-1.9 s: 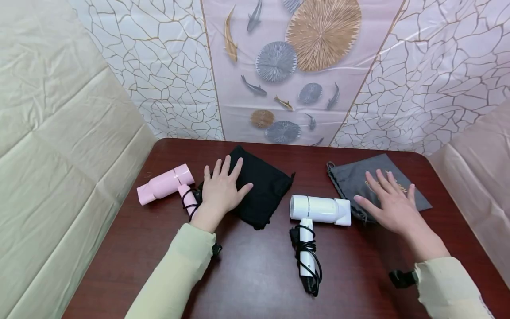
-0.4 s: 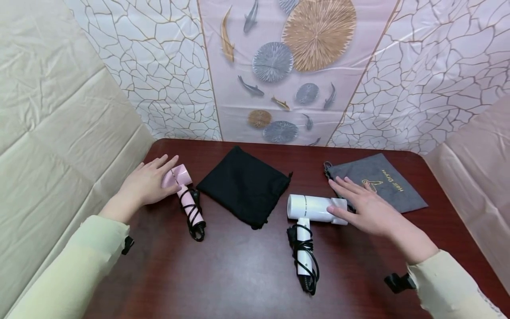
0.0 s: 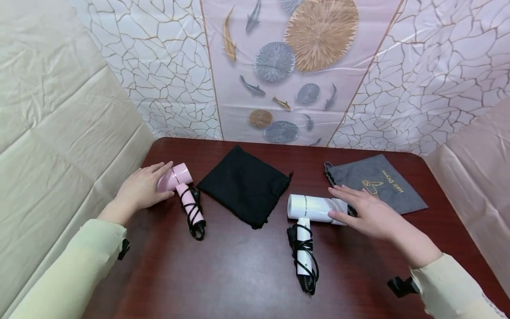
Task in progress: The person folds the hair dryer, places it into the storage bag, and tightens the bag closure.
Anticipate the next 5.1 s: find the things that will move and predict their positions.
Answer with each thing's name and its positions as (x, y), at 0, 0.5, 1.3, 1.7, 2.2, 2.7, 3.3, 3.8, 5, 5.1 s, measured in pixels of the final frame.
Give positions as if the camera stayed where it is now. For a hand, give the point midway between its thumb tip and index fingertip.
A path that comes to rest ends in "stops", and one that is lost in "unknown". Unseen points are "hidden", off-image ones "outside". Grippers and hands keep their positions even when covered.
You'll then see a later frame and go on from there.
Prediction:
pink hair dryer: (178, 183) (177, 184) (176, 184) (179, 185) (191, 193) (201, 204) (205, 209) (205, 212) (208, 211) (209, 212)
left hand: (179, 177) (178, 179) (174, 178) (177, 179) (190, 186) (203, 196) (205, 202) (200, 201) (199, 214) (199, 215)
right hand: (332, 201) (331, 205) (319, 207) (306, 205) (295, 207) (294, 209) (301, 205) stops

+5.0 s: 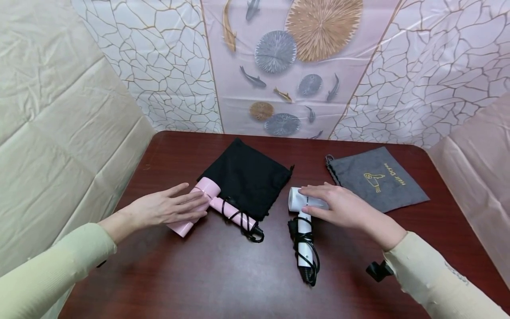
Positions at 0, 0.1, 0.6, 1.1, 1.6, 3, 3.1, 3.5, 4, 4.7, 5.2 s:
pink hair dryer: (209, 205) (210, 206) (210, 213) (211, 218) (216, 223) (228, 228) (230, 226) (236, 211) (237, 212) (242, 216) (242, 215)
left hand: (200, 208) (199, 209) (200, 218) (208, 221) (211, 226) (228, 236) (229, 233) (239, 219) (242, 225) (250, 230) (248, 228)

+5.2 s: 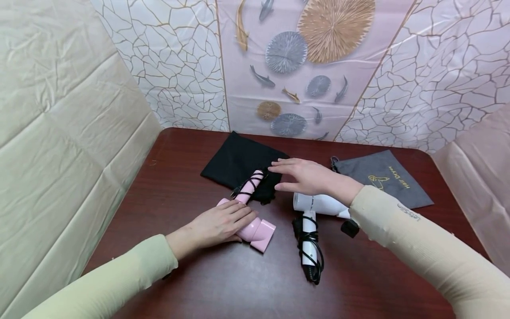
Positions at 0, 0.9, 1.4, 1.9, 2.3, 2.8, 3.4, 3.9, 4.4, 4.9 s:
pink hair dryer: (248, 213) (250, 214) (249, 210) (249, 206) (252, 201) stops
left hand: (253, 225) (254, 225) (253, 221) (252, 215) (254, 210) (255, 207) (257, 210) (256, 205) stops
right hand: (278, 178) (261, 185) (260, 182) (262, 178) (265, 175) (267, 173) (268, 178) (267, 178) (264, 175) (268, 181)

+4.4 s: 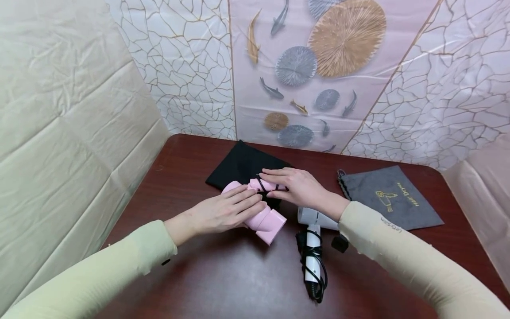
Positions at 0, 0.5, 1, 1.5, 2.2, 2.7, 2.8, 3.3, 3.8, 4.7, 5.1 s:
pink hair dryer: (258, 206) (258, 210) (259, 211) (260, 213) (260, 214) (259, 213) (260, 213) (262, 213) (260, 211) (254, 232) (255, 235)
left hand: (260, 211) (259, 215) (259, 216) (261, 217) (261, 219) (260, 217) (260, 217) (264, 217) (261, 214) (254, 234) (255, 238)
right hand: (270, 185) (274, 191) (273, 195) (275, 198) (274, 199) (273, 198) (273, 198) (275, 200) (273, 201) (278, 193) (282, 197)

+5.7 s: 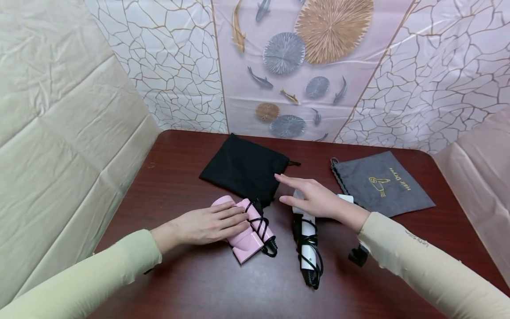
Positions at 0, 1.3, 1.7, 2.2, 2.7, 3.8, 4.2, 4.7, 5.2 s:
left hand: (244, 226) (237, 212) (243, 184) (253, 173) (272, 174) (280, 182) (275, 178) (264, 164) (255, 158)
right hand: (283, 187) (286, 190) (283, 199) (280, 210) (282, 215) (288, 218) (285, 217) (268, 225) (246, 241)

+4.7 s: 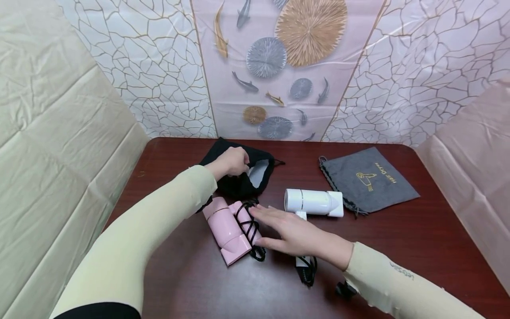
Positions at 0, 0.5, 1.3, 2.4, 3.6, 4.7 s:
pink hair dryer: (233, 229) (233, 229) (236, 227) (242, 224) (242, 222) (245, 206)
black drawstring bag: (237, 170) (232, 170) (217, 168) (214, 170) stops
left hand: (253, 166) (244, 160) (222, 157) (215, 170) (218, 175) (221, 178)
right hand: (258, 225) (238, 242) (240, 254) (240, 240) (244, 229) (246, 213)

